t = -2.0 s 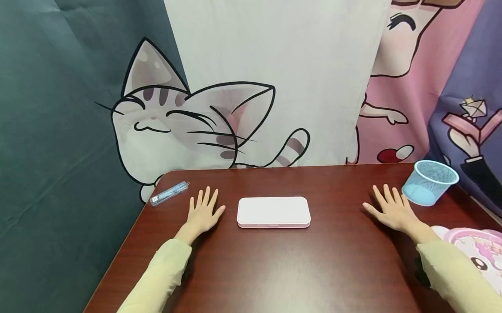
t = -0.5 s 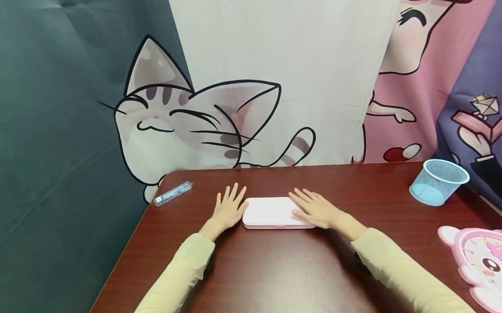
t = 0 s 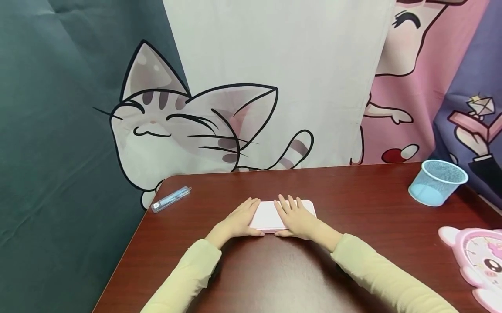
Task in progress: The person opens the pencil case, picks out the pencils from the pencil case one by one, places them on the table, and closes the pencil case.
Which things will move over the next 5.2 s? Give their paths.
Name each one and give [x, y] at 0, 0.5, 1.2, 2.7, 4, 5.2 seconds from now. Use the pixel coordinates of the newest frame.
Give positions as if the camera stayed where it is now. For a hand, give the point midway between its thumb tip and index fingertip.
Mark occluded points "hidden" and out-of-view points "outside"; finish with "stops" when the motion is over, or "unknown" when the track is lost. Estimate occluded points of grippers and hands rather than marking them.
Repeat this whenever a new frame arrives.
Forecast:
dark blue pencil: hidden hidden hidden [279, 207] [323, 195] [343, 194]
left hand: [261, 217] [261, 218] [258, 214] [251, 207] stops
right hand: [275, 219] [275, 220] [288, 218] [301, 210] [345, 196] [365, 195]

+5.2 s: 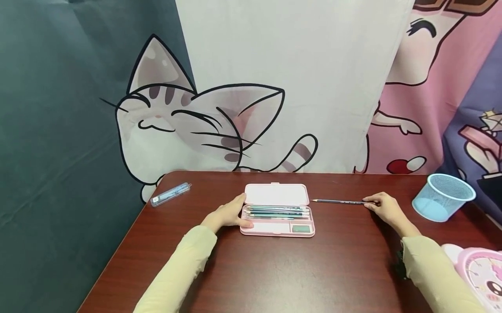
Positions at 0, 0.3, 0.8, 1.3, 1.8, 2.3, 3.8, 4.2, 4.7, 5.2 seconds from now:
dark blue pencil: hidden hidden hidden [278, 214] [277, 215] [285, 211] [343, 207] stops
right hand: [366, 204] [361, 201] [313, 207] [295, 217] [295, 217] [311, 210] [359, 207] [325, 207] [297, 212] [293, 215]

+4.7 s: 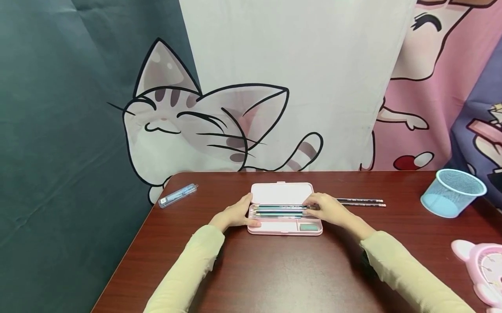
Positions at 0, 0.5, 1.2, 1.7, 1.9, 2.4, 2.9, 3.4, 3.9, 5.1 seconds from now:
teal green pencil: [285, 210] [284, 209] [297, 205] [341, 205] [352, 205] [352, 208] [356, 207] stops
blue pencil: hidden hidden hidden hidden hidden hidden hidden hidden [284, 209] [332, 205]
right hand: [304, 211] [300, 213] [322, 207] [362, 209] [374, 209] [372, 212] [364, 208] [321, 210] [300, 215] [347, 207]

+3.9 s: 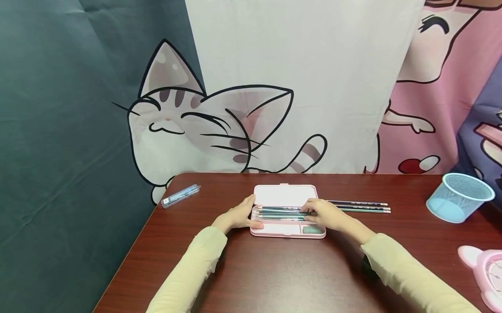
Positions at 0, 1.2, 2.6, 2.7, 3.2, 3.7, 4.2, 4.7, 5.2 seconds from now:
blue pencil: [287, 211] [344, 209] [370, 214] stops
teal pencil: hidden hidden hidden hidden [294, 213] [305, 213] [348, 211] [375, 218] [375, 217]
right hand: [303, 217] [351, 210] [322, 211] [313, 213] [305, 217] [315, 214] [351, 212] [382, 219] [355, 213]

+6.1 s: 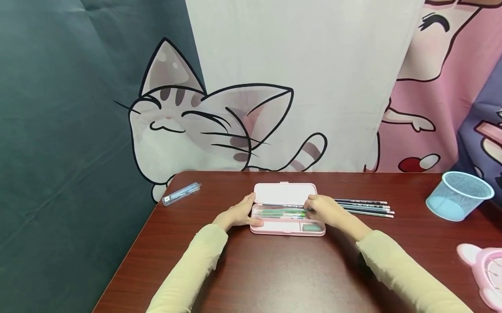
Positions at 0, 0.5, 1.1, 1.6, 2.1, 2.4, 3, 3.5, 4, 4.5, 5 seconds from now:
teal pencil: [287, 209] [309, 209] [357, 212] [363, 213] [374, 214] stops
dark blue pencil: [285, 206] [285, 206] [285, 206] [285, 206] [285, 206] [286, 206] [297, 203] [341, 207] [366, 216] [367, 216] [383, 218]
right hand: [307, 213] [325, 210] [375, 219] [381, 220] [325, 209] [307, 209] [315, 204] [356, 210] [388, 222] [386, 221] [355, 213]

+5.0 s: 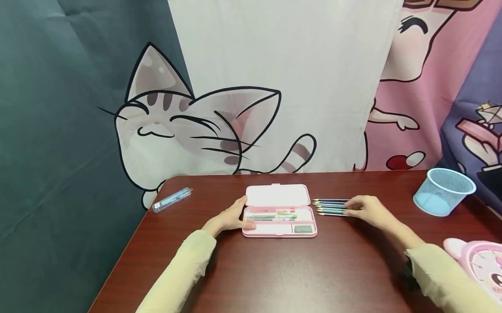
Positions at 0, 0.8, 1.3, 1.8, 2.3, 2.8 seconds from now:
left hand: [250, 210] [248, 201] [243, 203] [246, 197] [251, 217] [252, 219]
right hand: [345, 212] [310, 198] [312, 187] [312, 200] [306, 216] [305, 218]

